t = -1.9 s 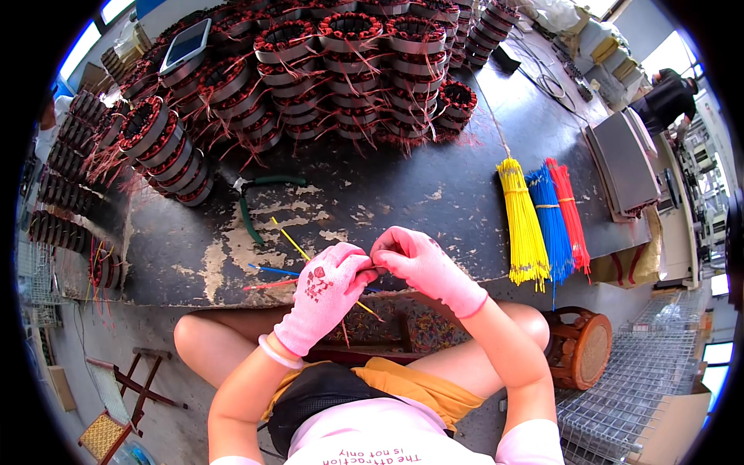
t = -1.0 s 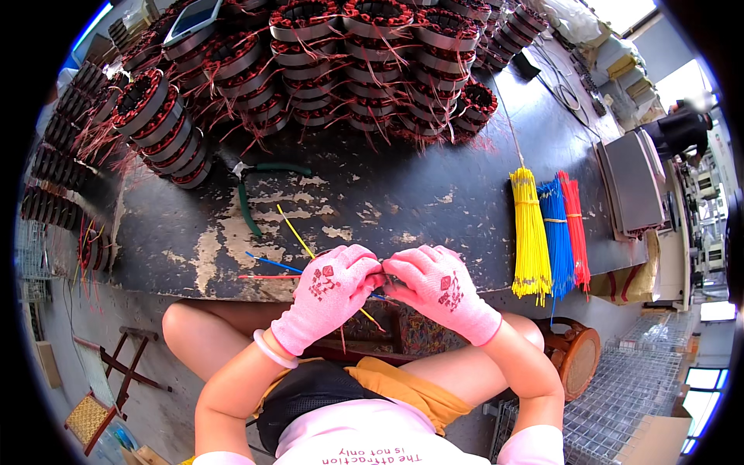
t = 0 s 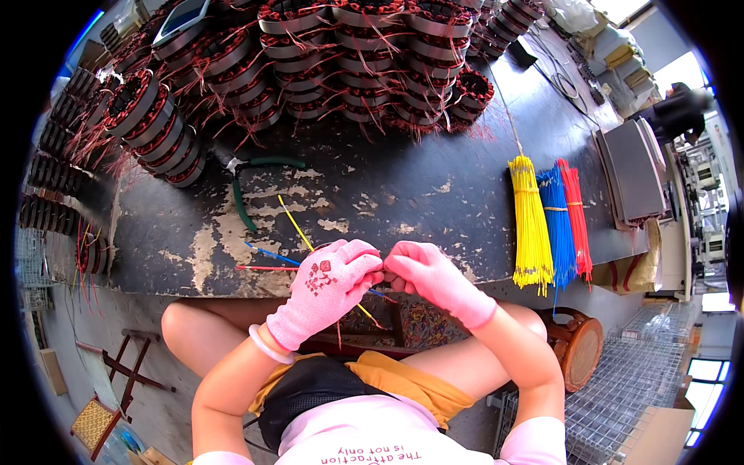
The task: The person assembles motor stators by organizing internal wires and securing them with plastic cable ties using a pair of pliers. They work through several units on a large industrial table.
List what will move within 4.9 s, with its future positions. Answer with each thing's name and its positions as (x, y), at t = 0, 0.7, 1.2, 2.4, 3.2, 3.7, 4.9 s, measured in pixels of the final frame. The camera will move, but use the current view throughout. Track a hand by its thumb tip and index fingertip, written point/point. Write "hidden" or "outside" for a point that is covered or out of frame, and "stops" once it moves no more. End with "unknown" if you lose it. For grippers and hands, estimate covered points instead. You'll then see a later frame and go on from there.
motor stator with red, blue and yellow lead wires: (339, 272) (336, 273) (340, 290) (325, 272) (322, 273) (330, 276) (298, 221)
green-handled cutting pliers: (245, 174) (245, 174) (245, 174) (245, 174) (245, 174) (245, 174) (386, 252)
left hand: (369, 276)/(373, 266) (368, 277)/(373, 268) (378, 293)/(382, 284) (358, 278)/(362, 270) (314, 312)/(332, 249) (343, 308)/(338, 247) (297, 257)/(314, 193)
right hand: (382, 263)/(384, 268) (391, 276)/(395, 265) (423, 282)/(420, 295) (377, 269)/(374, 277) (387, 276)/(359, 265) (270, 213)/(297, 172) (392, 259)/(377, 271)

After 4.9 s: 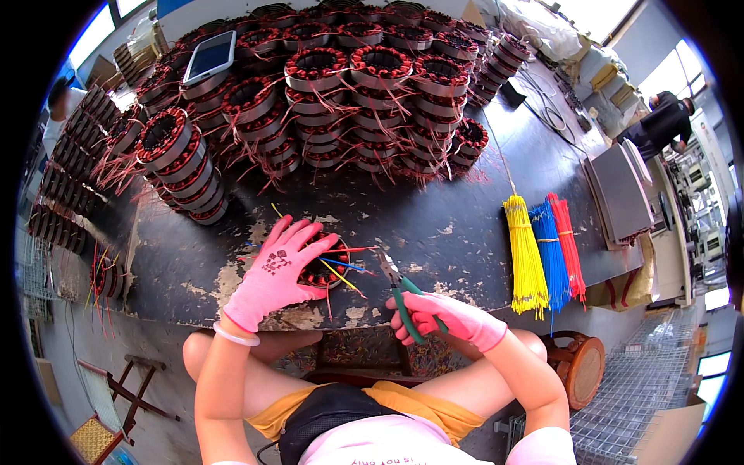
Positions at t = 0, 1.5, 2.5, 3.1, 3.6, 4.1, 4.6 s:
green-handled cutting pliers: (402, 288) (395, 282) (400, 280) (385, 293) (385, 289) (388, 290) (403, 280)
left hand: (319, 294)/(336, 236) (325, 297)/(320, 237) (333, 293)/(305, 236) (335, 283)/(292, 238) (335, 283)/(292, 238) (340, 281)/(293, 237) (331, 284)/(288, 239)
right hand: (407, 294)/(391, 306) (396, 284)/(384, 299) (401, 284)/(386, 298) (385, 293)/(371, 310) (383, 290)/(374, 306) (387, 289)/(374, 306) (400, 282)/(383, 291)

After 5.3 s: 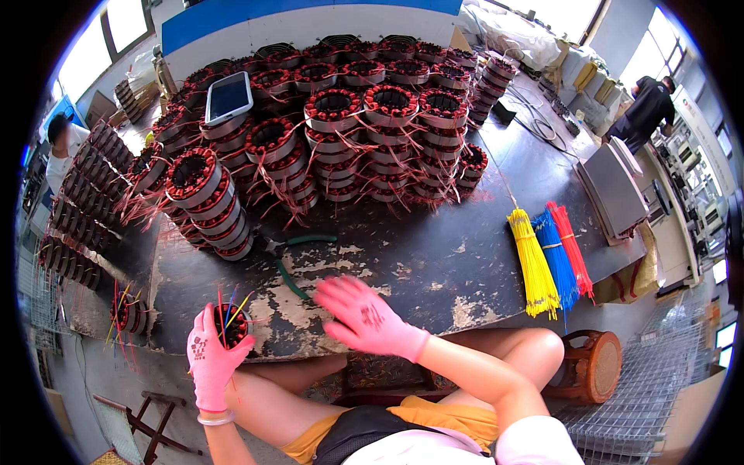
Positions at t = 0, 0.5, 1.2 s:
motor stator with red, blue and yellow lead wires: (229, 324) (220, 325) (90, 306)
left hand: (248, 341)/(208, 303) (244, 339)/(200, 304) (111, 313)/(79, 293)
right hand: (325, 327)/(318, 291) (394, 288)/(383, 255) (403, 303)/(395, 279)

